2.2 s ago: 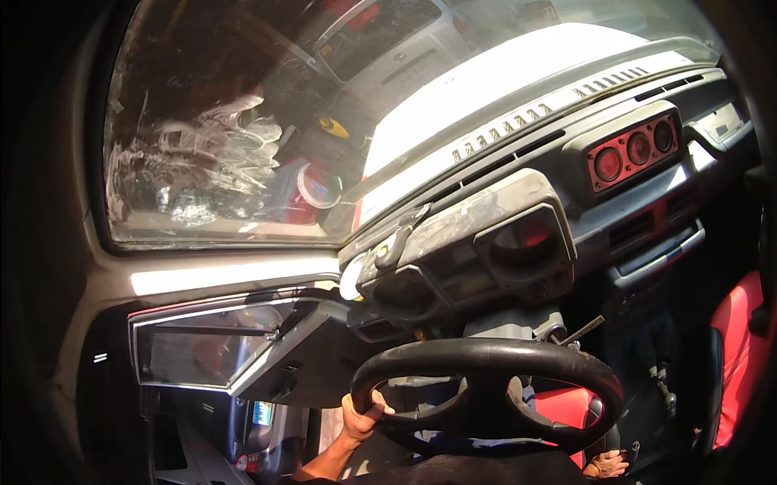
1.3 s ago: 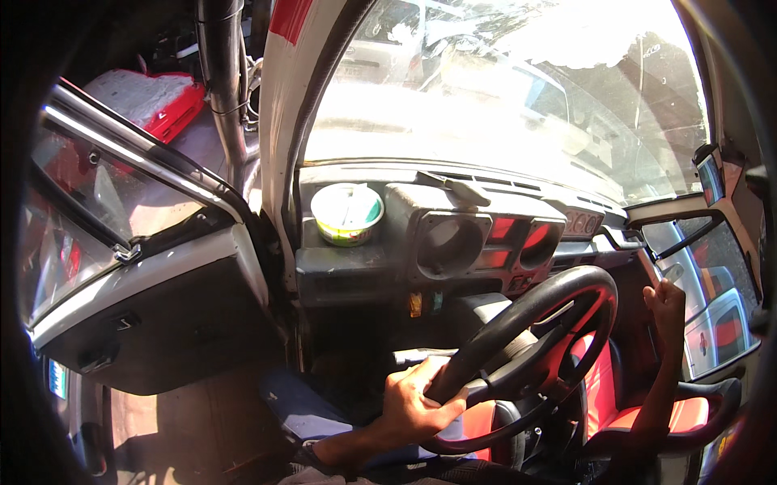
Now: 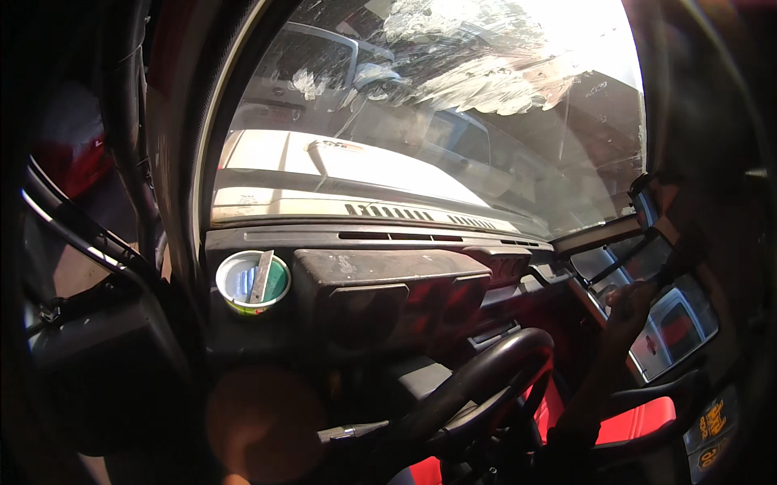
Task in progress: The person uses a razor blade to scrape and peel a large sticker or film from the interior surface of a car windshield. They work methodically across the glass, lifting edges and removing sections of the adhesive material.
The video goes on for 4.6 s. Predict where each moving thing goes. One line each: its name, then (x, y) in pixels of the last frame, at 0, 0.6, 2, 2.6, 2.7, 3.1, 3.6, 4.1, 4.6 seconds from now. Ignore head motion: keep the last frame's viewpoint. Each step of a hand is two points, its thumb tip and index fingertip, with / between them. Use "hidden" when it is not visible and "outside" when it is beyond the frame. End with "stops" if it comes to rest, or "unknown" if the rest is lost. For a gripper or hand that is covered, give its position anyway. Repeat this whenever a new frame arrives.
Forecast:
putty knife with black and yellow handle: (675, 262) (533, 121) (509, 101) (465, 69) (445, 51) (448, 44) (468, 63) (431, 237) (353, 240)
right hand: (638, 292)/(630, 279) (548, 181)/(569, 151) (520, 169)/(517, 133) (499, 147)/(488, 109) (489, 144)/(475, 103) (493, 151)/(476, 99) (496, 140)/(485, 90) (475, 259)/(456, 219) (385, 248)/(375, 232)

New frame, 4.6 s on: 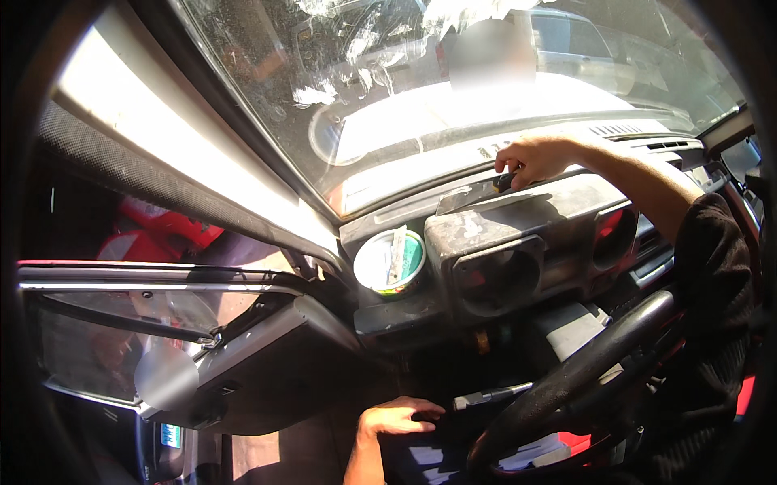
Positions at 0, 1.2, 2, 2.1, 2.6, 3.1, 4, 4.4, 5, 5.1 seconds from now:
putty knife with black and yellow handle: (483, 190) hidden (512, 181) stops
long snap-off razor blade: (397, 255) (401, 172) (416, 217) (417, 227) (416, 220) (430, 198) (462, 217) hidden hidden hidden
left hand: (434, 423)/(443, 405) (392, 200)/(389, 187) (408, 237)/(418, 196) (401, 250)/(404, 217) (323, 349)/(313, 364) (412, 453)/(407, 453) (433, 458)/(431, 456) (445, 463)/(442, 469) (431, 455)/(417, 449) (427, 452)/(415, 449)
right hand: (518, 191)/(504, 175) (447, 180)/(458, 139) (466, 223)/(477, 211) (466, 228)/(479, 218) (476, 222)/(469, 213) (458, 227)/(451, 209) (471, 229)/(458, 212) (445, 313)/(465, 294) (333, 424)/(348, 397) (327, 435)/(340, 407)

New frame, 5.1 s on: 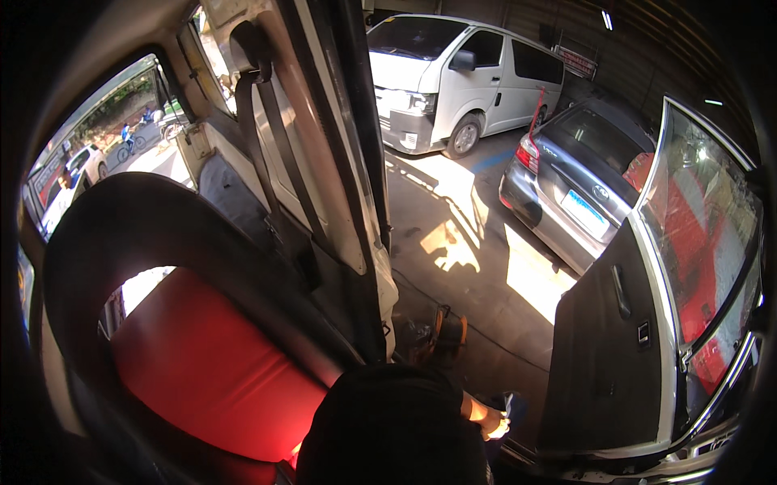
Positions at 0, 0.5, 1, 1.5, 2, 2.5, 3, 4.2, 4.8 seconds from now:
left hand: (486, 438)/(493, 431) (488, 447)/(488, 440) (504, 446)/(502, 435) (616, 461)/(624, 455) unknown

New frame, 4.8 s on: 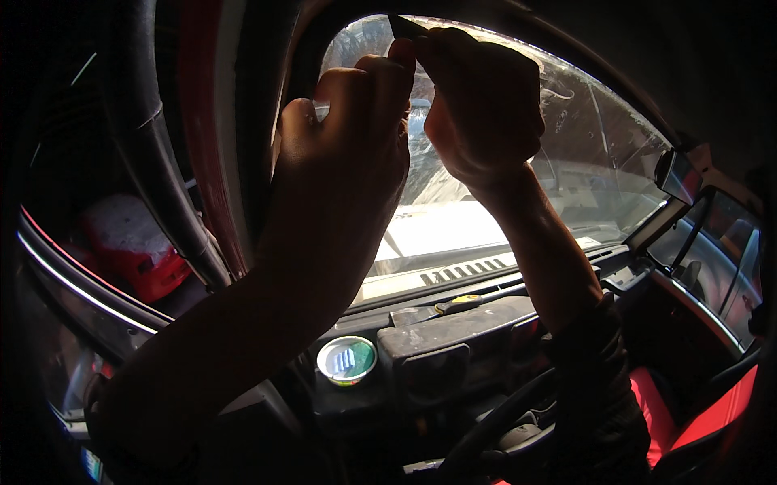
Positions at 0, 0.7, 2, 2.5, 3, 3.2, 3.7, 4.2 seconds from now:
long snap-off razor blade: (410, 29) (426, 63) (422, 121) (430, 89) (431, 93) (431, 88) (440, 79) (438, 73)
left hand: (365, 118)/(386, 58) (354, 163)/(424, 67) (375, 156)/(407, 136) (393, 173)/(411, 89) (421, 96)/(421, 114) (403, 84)/(415, 106) (412, 76)/(431, 104) (415, 66)/(440, 97)
right hand: (409, 61)/(419, 42) (436, 95)/(437, 80) (471, 136)/(469, 163) (479, 106)/(471, 132) (471, 95)/(462, 120) (481, 87)/(462, 107) (464, 81)/(437, 94) (459, 80)/(440, 85)

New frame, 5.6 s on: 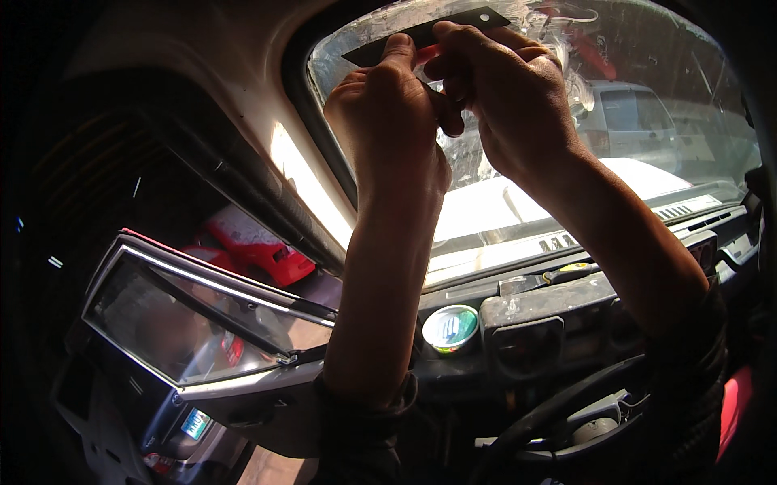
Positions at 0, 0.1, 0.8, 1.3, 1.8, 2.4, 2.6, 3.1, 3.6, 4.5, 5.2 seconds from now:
long snap-off razor blade: (424, 34) (424, 34) (420, 26) (417, 17) (417, 7) (418, 5) (417, 17) (419, 61) (415, 52) (404, 33) (397, 13)
left hand: (402, 35)/(431, 48) (403, 34)/(431, 47) (411, 34)/(425, 40) (398, 17)/(420, 35) (394, 14)/(418, 20) (392, 14)/(419, 19) (392, 32)/(423, 38) (393, 74)/(430, 88) (386, 66)/(422, 69) (385, 59)/(420, 51) (378, 29)/(401, 22)
right hand: (451, 28)/(435, 42) (450, 27)/(435, 41) (447, 19)/(431, 33) (446, 11)/(438, 28) (434, 6)/(426, 16) outside/(423, 7) (439, 12)/(428, 25) (433, 53)/(425, 76) (434, 40)/(424, 59) (428, 30)/(417, 47) (424, 5)/(409, 21)

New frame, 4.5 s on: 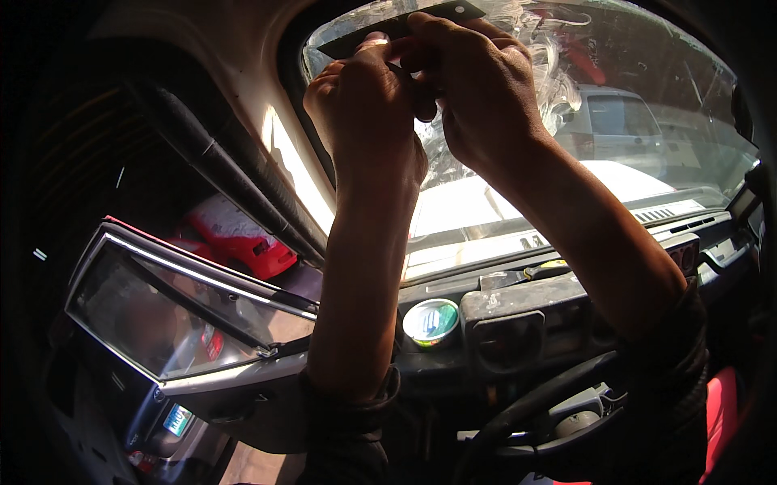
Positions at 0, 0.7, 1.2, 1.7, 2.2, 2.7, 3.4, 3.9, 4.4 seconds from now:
long snap-off razor blade: (399, 27) (395, 6) (406, 37) (409, 44) (413, 47) (414, 37) (408, 52) (398, 49) (391, 41)
left hand: (379, 51)/(413, 45) (375, 21)/(398, 15) (379, 54)/(418, 57) (387, 51)/(426, 57) (389, 51)/(428, 58) (390, 50)/(428, 58) (381, 57)/(418, 68) (372, 60)/(410, 67) (367, 55)/(405, 58)
right hand: (423, 25)/(412, 41) (422, 1)/(406, 15) (423, 29)/(415, 47) (432, 30)/(421, 47) (433, 33)/(423, 48) (437, 34)/(426, 47) (427, 37)/(418, 53) (415, 38)/(408, 56) (410, 30)/(401, 49)

